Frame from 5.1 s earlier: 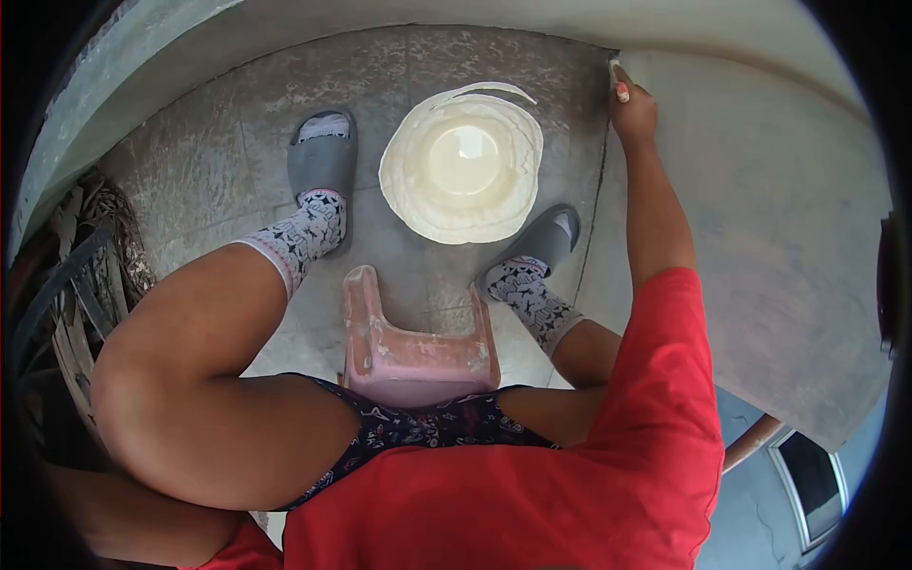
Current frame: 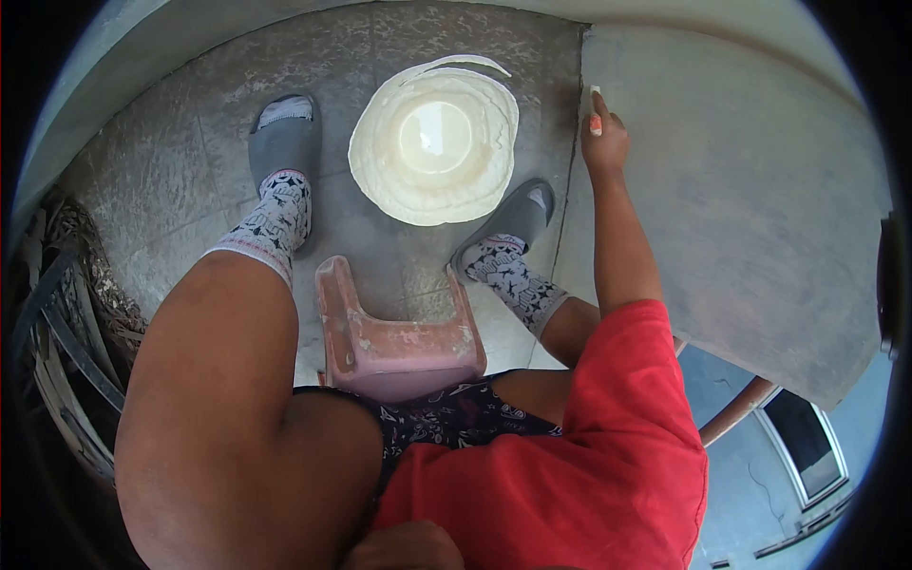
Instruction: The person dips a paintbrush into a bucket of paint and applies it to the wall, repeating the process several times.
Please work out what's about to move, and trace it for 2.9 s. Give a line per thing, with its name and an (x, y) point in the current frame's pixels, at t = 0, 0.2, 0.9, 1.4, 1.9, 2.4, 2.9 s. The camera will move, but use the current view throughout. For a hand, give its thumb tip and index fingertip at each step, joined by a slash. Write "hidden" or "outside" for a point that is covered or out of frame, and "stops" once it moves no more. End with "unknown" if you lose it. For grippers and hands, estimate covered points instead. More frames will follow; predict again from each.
wide paintbrush with orange-tipped handle: (596, 107) (633, 105) (686, 155) (476, 164) (470, 155) (504, 168) (477, 199)
left hand: outside outside outside/(498, 561) (438, 542)/(440, 500) (436, 546)/(438, 509) (435, 546)/(443, 510) (448, 554)/(460, 515)
right hand: (599, 112)/(603, 89) (626, 110)/(633, 86) (673, 147)/(699, 129) (453, 172)/(474, 136) (453, 158)/(475, 125) (478, 173)/(511, 134) (460, 204)/(483, 170)

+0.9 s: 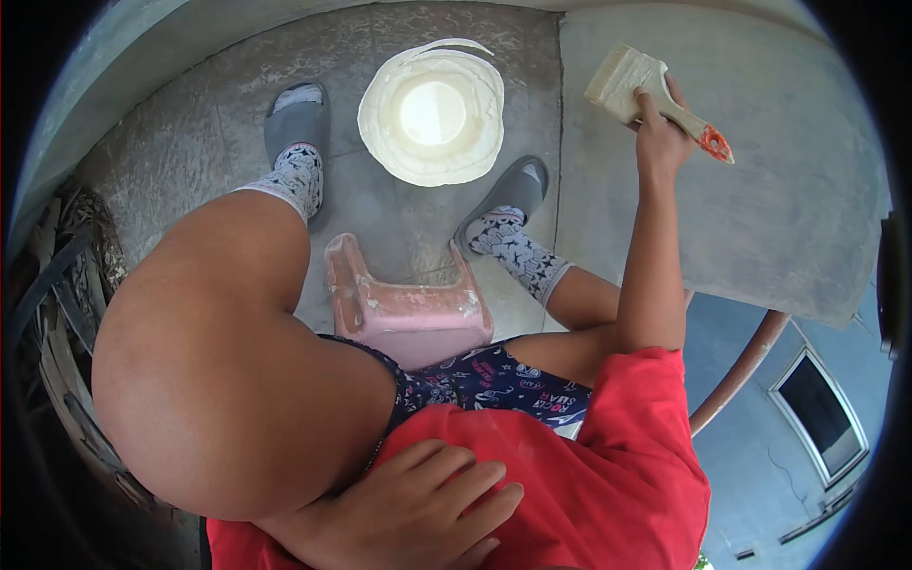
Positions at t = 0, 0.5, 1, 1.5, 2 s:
wide paintbrush with orange-tipped handle: (650, 94) (468, 123) (463, 119) (490, 116) (470, 144)
left hand: (489, 548)/(517, 488) (448, 484)/(448, 421) (445, 486)/(445, 430) (444, 486)/(451, 433) (460, 500)/(470, 440)
right hand: (635, 87)/(658, 72) (448, 130)/(465, 101) (448, 122)/(466, 94) (469, 120)/(494, 89) (456, 150)/(473, 118)

